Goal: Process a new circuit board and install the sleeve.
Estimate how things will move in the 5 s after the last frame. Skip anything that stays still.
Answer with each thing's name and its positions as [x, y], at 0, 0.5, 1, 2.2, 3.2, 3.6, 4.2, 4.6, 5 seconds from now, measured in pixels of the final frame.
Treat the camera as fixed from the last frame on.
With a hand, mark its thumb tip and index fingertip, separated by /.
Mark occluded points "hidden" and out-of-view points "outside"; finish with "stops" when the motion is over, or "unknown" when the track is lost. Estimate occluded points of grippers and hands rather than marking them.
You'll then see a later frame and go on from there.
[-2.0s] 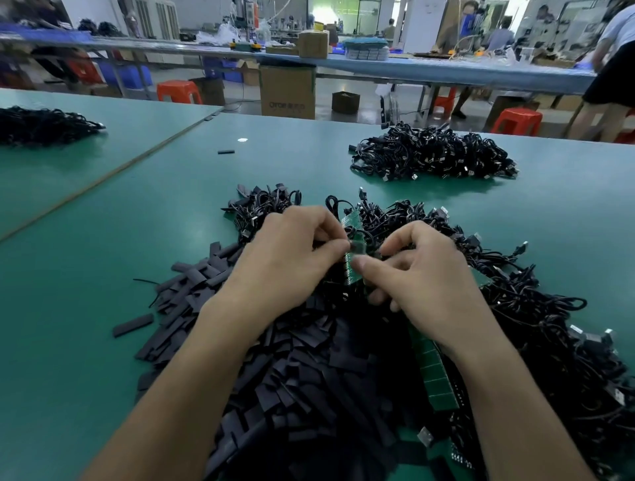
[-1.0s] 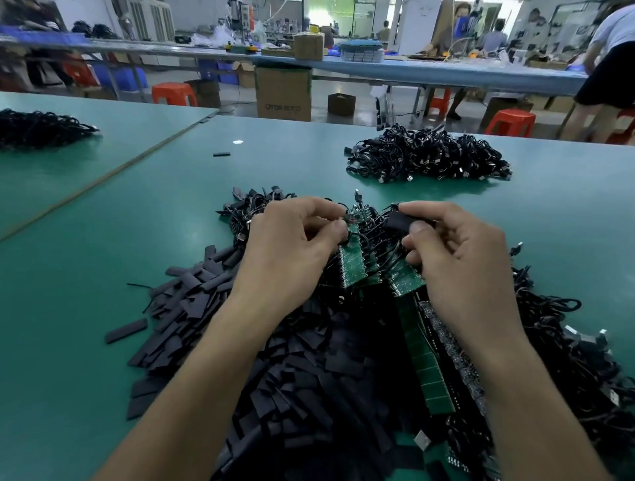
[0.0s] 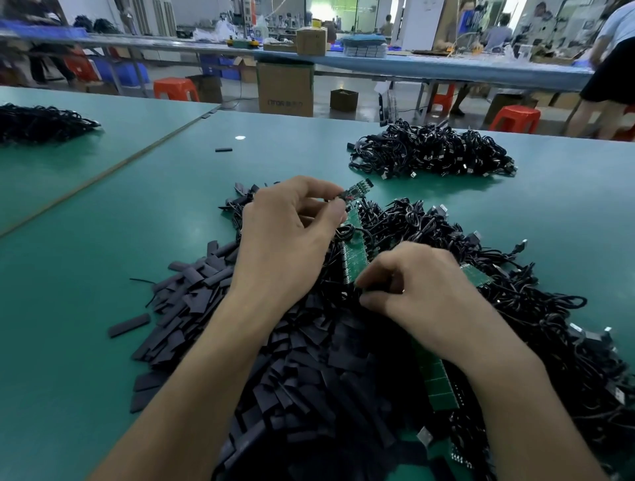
small circuit board with black cable: [355, 191] [354, 192] [367, 206] [385, 213] [344, 165] [328, 152] [332, 162] [335, 167] [337, 168]
black heat-shrink sleeve: hidden hidden [436, 198] [431, 218] hidden hidden hidden hidden hidden
left hand: [343, 199]/[347, 193] [342, 199]/[345, 195] [355, 213]/[357, 207] [368, 222]/[375, 217] [329, 173]/[340, 165] [314, 164]/[324, 153] [320, 171]/[326, 162] [323, 177]/[329, 166] [325, 178]/[332, 167]
right hand: [355, 299]/[350, 285] [342, 345]/[338, 343] [443, 197]/[422, 182] [404, 222]/[415, 186] [347, 315]/[338, 296] [283, 333]/[287, 327] [295, 347]/[295, 326] [310, 363]/[310, 348] [328, 312]/[314, 314]

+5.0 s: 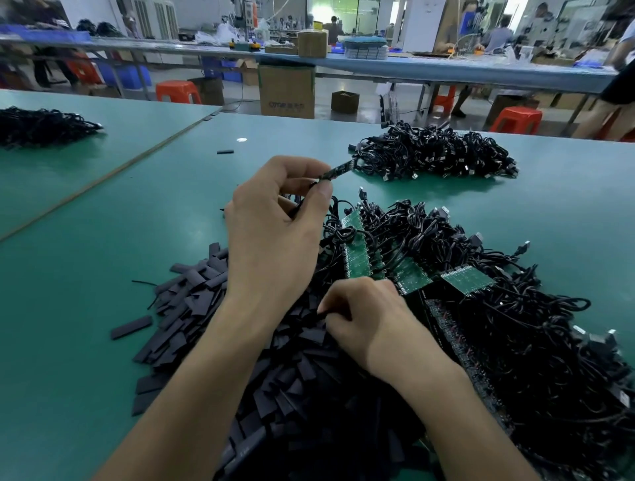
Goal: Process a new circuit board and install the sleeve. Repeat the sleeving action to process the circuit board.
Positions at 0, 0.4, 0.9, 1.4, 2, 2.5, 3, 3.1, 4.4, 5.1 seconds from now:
small circuit board with black cable: [338, 171] [362, 198] [374, 210] [383, 214] [384, 215] [386, 214] [386, 219] [386, 223] [390, 227] [384, 232]
black heat-shrink sleeve: [325, 313] [411, 219] [427, 219] [428, 221] [427, 223] [430, 221] [426, 226] [426, 228] [426, 231] [416, 234]
left hand: [327, 180]/[333, 169] [347, 199]/[355, 193] [360, 210]/[373, 206] [367, 213]/[377, 215] [366, 213]/[373, 219] [369, 213]/[376, 221] [365, 220]/[377, 220] [364, 223]/[376, 221] [381, 223]/[364, 232] [373, 233]/[373, 249]
right hand: [329, 314]/[315, 316] [402, 224]/[397, 203] [405, 216]/[410, 188] [406, 219]/[413, 190] [401, 225]/[411, 194] [409, 217]/[416, 192] [401, 230]/[410, 199] [406, 232]/[410, 201] [404, 228]/[404, 213] [397, 234]/[396, 213]

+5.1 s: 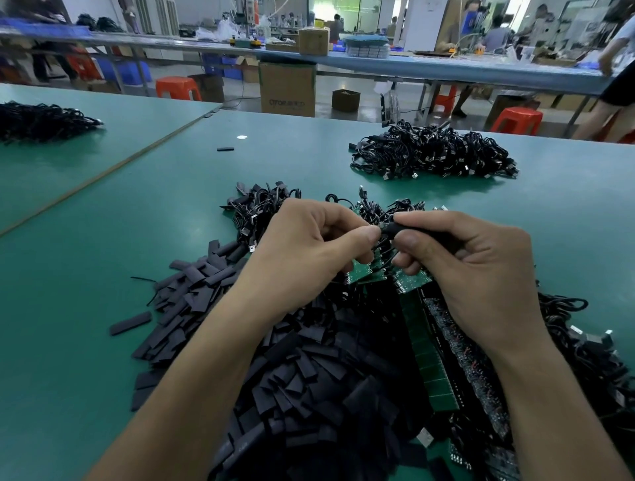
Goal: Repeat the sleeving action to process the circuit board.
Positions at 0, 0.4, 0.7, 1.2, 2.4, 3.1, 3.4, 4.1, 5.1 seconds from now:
small circuit board with black cable: [385, 230] [386, 232] [387, 233] [397, 209] [445, 208] [275, 199] hidden hidden hidden
black heat-shrink sleeve: [417, 233] [415, 233] [412, 235] [409, 201] [457, 203] hidden hidden hidden hidden
green circuit board panel with cables: [360, 271] [360, 271] [360, 271] [360, 271] [360, 271] [360, 271] [354, 239] [410, 178] [400, 230]
left hand: [373, 231]/[373, 247] [375, 236]/[375, 249] [374, 238]/[377, 250] [379, 230]/[387, 239] [401, 306]/[394, 299] [281, 196]/[261, 186] [293, 205]/[291, 210] [340, 235]/[339, 230] [379, 249]/[375, 234]
right hand: [398, 233]/[397, 211] [404, 231]/[398, 218] [394, 236]/[391, 212] [419, 194]/[433, 168] [460, 201]/[461, 181] [392, 245]/[384, 234] [333, 256]/[344, 235] [449, 178]/[432, 180] [384, 229]/[386, 233]

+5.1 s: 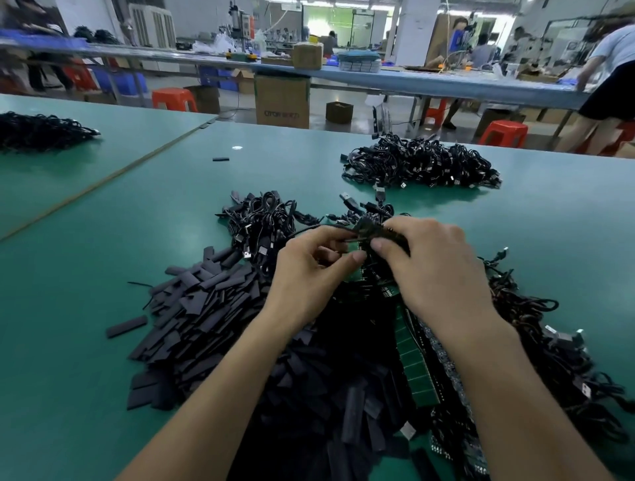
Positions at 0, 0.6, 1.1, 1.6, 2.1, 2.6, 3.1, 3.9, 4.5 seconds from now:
green circuit board panel with cables: [379, 234] [416, 177] [392, 238] [392, 244] [384, 253] [424, 225] [409, 239] [374, 270] [374, 270]
small circuit board with black cable: hidden hidden hidden [371, 234] [363, 248] [304, 163] [292, 190] [303, 193] [341, 216]
black heat-shrink sleeve: hidden hidden hidden hidden hidden hidden hidden [305, 273] [386, 225]
left hand: [365, 253]/[361, 239] [356, 284]/[345, 255] [368, 231]/[366, 222] [374, 237]/[367, 246] [362, 247]/[367, 257] [301, 165]/[308, 175] [283, 184]/[287, 176] [293, 184]/[301, 191] [329, 205]/[339, 222]
right hand: [369, 235]/[371, 238] [402, 182]/[402, 179] [372, 245]/[374, 242] [371, 246]/[367, 244] [365, 260]/[357, 257] [414, 220]/[423, 222] [303, 284]/[327, 270] [304, 279]/[290, 266] [369, 225]/[367, 206]

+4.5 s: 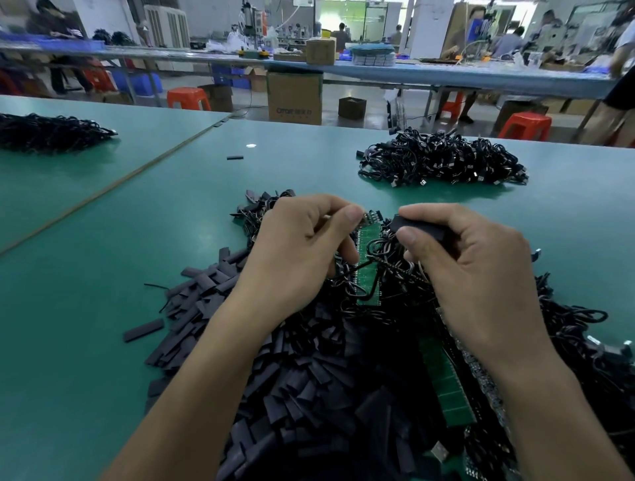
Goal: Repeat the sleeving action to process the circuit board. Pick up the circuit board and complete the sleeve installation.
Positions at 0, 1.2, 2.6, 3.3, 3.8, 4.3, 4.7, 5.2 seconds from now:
small circuit board with black cable: [366, 218] [381, 227] [385, 232] [389, 235] [397, 224] [402, 219] [417, 195] [270, 197]
black heat-shrink sleeve: [418, 229] [419, 232] [422, 235] [415, 234] [409, 216] [415, 213] [435, 195] hidden
left hand: [354, 207]/[365, 224] [371, 215]/[376, 239] [371, 231]/[370, 249] [378, 239]/[376, 257] [386, 236]/[388, 257] [395, 238]/[393, 245] [356, 256]/[355, 244] [273, 196]/[262, 185]
right hand: [398, 229]/[397, 208] [394, 237]/[402, 207] [405, 238]/[404, 216] [395, 237]/[400, 205] [412, 210]/[429, 178] [420, 208]/[435, 187] [455, 196]/[473, 175] [384, 272]/[388, 266]

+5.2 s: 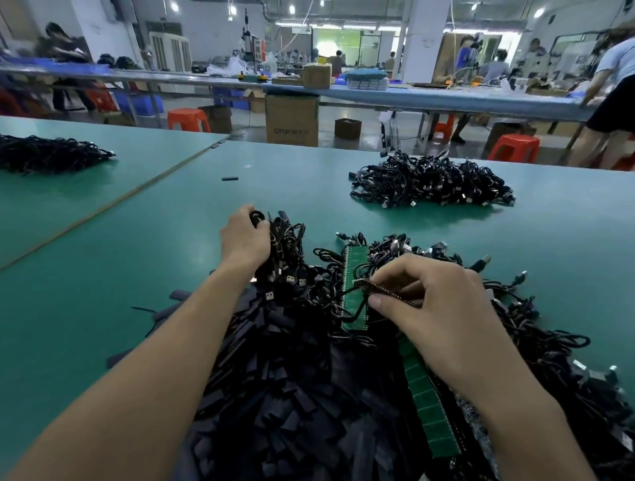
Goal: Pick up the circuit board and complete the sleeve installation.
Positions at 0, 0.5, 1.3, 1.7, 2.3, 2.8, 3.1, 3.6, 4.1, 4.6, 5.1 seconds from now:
green circuit board panel with cables: [396, 297] [405, 288] [416, 278] [394, 313] [392, 307] stops
small circuit board with black cable: hidden [387, 276] [350, 256] [318, 233] [269, 196] [294, 199] [323, 210] [353, 225] [362, 236] [357, 257] [354, 266]
black heat-shrink sleeve: hidden hidden hidden hidden hidden [317, 278] [375, 235] [404, 234] [401, 239] [382, 264] [378, 267]
left hand: [264, 219]/[253, 208] [388, 258]/[380, 270] [352, 227]/[357, 252] [231, 173]/[236, 182] [270, 204]/[271, 186] [282, 204]/[287, 188] [313, 216]/[314, 195] [339, 231]/[342, 208] [351, 241]/[356, 221] [348, 262]/[361, 245] [352, 265]/[337, 272]
right hand: [367, 298]/[370, 293] [374, 294]/[377, 289] [388, 282]/[399, 287] [358, 334]/[373, 305] [242, 353]/[268, 364] [318, 280]/[296, 265] [356, 240]/[359, 207] [392, 231]/[395, 208] [385, 239]/[386, 217] [370, 270]/[365, 248] [370, 266]/[364, 253]

